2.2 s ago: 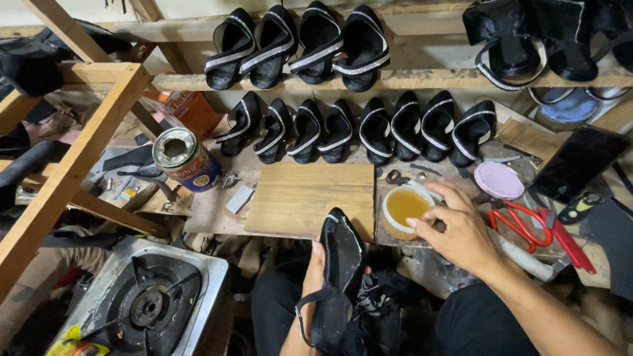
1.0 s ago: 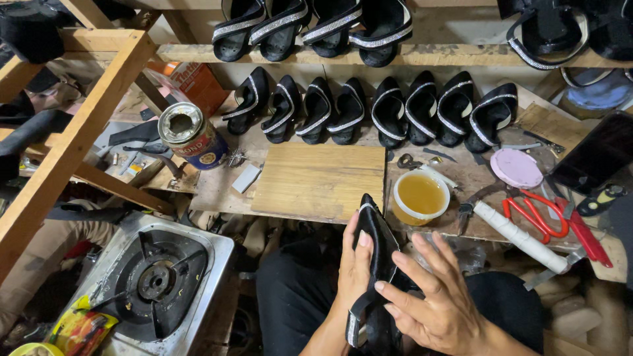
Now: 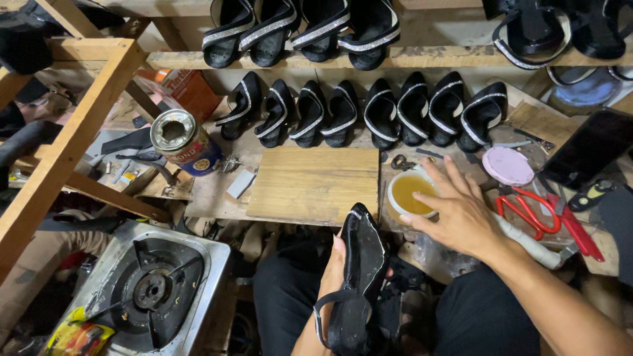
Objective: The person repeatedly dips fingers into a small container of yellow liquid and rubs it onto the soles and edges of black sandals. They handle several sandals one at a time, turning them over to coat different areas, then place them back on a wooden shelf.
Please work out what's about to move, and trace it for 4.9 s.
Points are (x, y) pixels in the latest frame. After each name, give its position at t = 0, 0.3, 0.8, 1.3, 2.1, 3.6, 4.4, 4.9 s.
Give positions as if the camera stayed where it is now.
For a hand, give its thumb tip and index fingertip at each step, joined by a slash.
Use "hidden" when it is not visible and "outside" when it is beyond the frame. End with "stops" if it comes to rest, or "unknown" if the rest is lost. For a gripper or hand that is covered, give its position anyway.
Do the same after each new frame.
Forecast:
black pointed sandal with rhinestone strap: (358, 280) (360, 276) (375, 278) (379, 285) (366, 280) (379, 284) (382, 288) (381, 288)
left hand: (333, 236)/(365, 228) (335, 230)/(372, 229) (354, 237)/(384, 223) (362, 250)/(391, 233) (343, 244)/(358, 224) (355, 254)/(376, 231) (362, 257)/(382, 238) (359, 247)/(385, 240)
right hand: (410, 224)/(419, 199) (425, 218)/(424, 230) (392, 287)/(374, 250) (395, 303)/(379, 289) (408, 224)/(407, 209) (385, 290)/(371, 259) (392, 287)/(376, 265) (390, 300)/(377, 285)

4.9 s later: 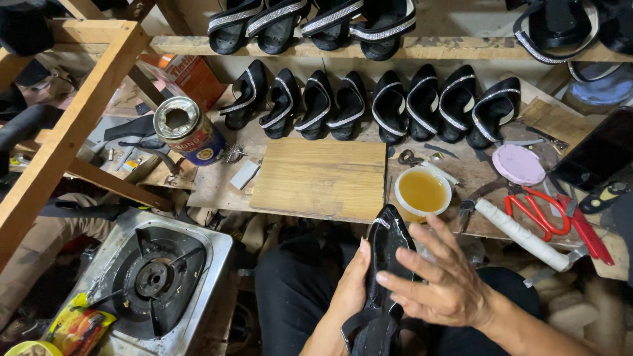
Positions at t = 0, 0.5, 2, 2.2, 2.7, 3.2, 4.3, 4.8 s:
black pointed sandal with rhinestone strap: (384, 285) (386, 285) (383, 290) (387, 292) (386, 291) (360, 254) (347, 258) (353, 260)
left hand: (363, 243)/(389, 236) (368, 246)/(389, 229) (357, 272)/(383, 241) (364, 277)/(387, 243) (358, 275)/(388, 239) (320, 256)/(345, 223) (318, 231)/(355, 233) (332, 235)/(355, 227)
right hand: (393, 297)/(381, 282) (398, 285)/(389, 267) (391, 269)/(380, 239) (404, 255)/(391, 232) (412, 250)/(399, 229) (414, 289)/(406, 239) (404, 220)/(419, 191) (424, 207)/(436, 213)

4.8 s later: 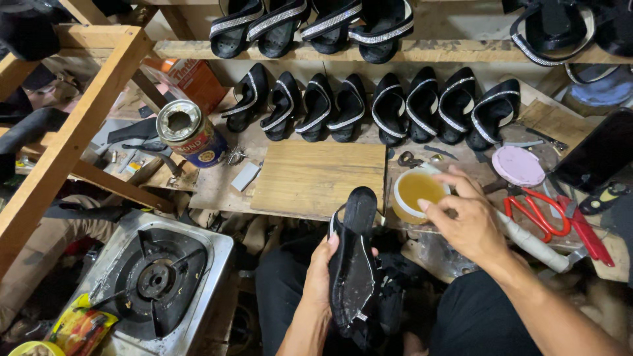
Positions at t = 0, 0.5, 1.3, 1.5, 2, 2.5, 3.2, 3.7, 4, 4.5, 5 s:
black pointed sandal with rhinestone strap: (353, 261) (372, 267) (372, 265) (363, 268) (365, 266) (375, 262) (362, 256) (365, 251) (371, 253) stops
left hand: (332, 236)/(355, 228) (352, 245)/(374, 237) (353, 238)/(373, 228) (337, 231)/(370, 236) (341, 228)/(363, 227) (356, 228)/(373, 218) (337, 218)/(372, 230) (340, 212)/(374, 222) (349, 216)/(373, 217) stops
right hand: (424, 209)/(436, 214) (381, 299)/(366, 256) (383, 299)/(368, 276) (401, 232)/(402, 215) (424, 209)/(428, 227) (381, 303)/(361, 267) (407, 217)/(417, 189) (417, 251)/(414, 249) (376, 308)/(359, 274) (378, 314)/(361, 293) (373, 321)/(358, 305)

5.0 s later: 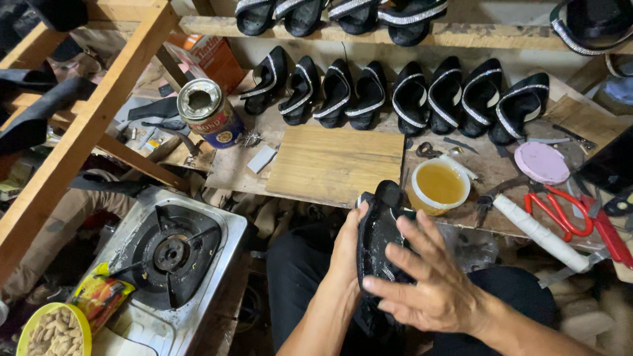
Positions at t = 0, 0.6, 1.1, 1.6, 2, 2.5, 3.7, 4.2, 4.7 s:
black pointed sandal with rhinestone strap: (381, 245) (379, 243) (382, 245) (377, 246) (377, 244) (369, 251) (390, 256) (392, 251) (392, 250)
left hand: (362, 205)/(387, 207) (358, 206)/(387, 212) (365, 210)/(379, 207) (359, 210)/(384, 214) (354, 207)/(385, 216) (351, 224)/(369, 209) (377, 233)/(390, 211) (380, 230)/(398, 211) (378, 230)/(396, 212)
right hand: (382, 307)/(369, 289) (394, 302)/(381, 289) (386, 310)/(372, 295) (396, 288)/(385, 269) (392, 318)/(378, 296) (430, 206)/(441, 178) (412, 243)/(398, 223) (419, 218)/(410, 196) (420, 210)/(416, 186)

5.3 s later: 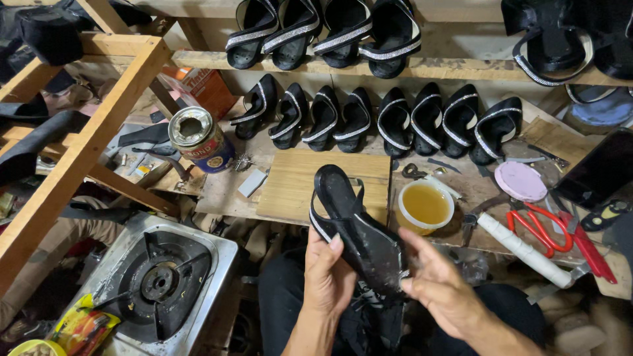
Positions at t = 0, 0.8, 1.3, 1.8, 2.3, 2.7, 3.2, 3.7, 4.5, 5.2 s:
black pointed sandal with rhinestone strap: (358, 232) (395, 284) (397, 284) (398, 280) (372, 250) (361, 237) (374, 229) (375, 227) (356, 228) (366, 240)
left hand: (336, 242)/(331, 207) (345, 286)/(373, 291) (357, 296)/(360, 300) (366, 288)/(376, 286) (340, 262)/(347, 274) (333, 250)/(344, 259) (345, 247)/(352, 254) (348, 249)/(353, 253) (325, 242)/(340, 247) (330, 254)/(342, 265)
right hand: (409, 283)/(404, 232) (436, 236)/(411, 185) (433, 233)/(406, 190) (433, 225)/(405, 186) (423, 201)/(425, 186) (427, 222)/(438, 222) (379, 277)/(367, 251) (379, 273)/(370, 248) (416, 222)/(427, 196) (434, 210)/(436, 224)

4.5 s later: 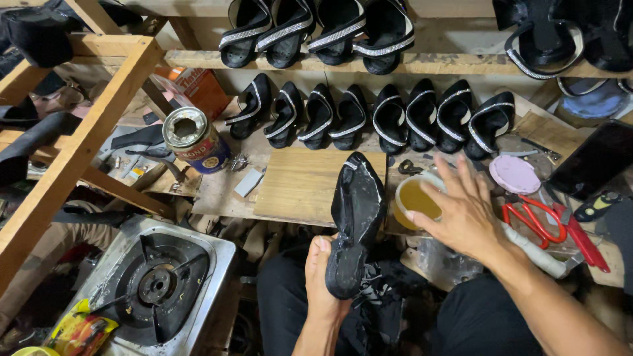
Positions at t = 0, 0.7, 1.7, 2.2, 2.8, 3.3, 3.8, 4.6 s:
black pointed sandal with rhinestone strap: (354, 224) (364, 236) (367, 248) (363, 230) (366, 227) (356, 221) (375, 221) (377, 229)
left hand: (323, 240)/(338, 244) (329, 251)/(341, 262) (338, 248)/(349, 256) (338, 246)/(346, 249) (335, 238)/(348, 245) (325, 235)/(344, 235) (344, 230)/(357, 235) (347, 235)/(359, 237)
right hand: (413, 217)/(424, 192) (431, 205)/(433, 219) (384, 246)/(375, 230) (368, 285)/(356, 259) (361, 309)/(349, 288) (418, 219)/(426, 202) (366, 301)/(355, 276) (371, 306)/(355, 288)

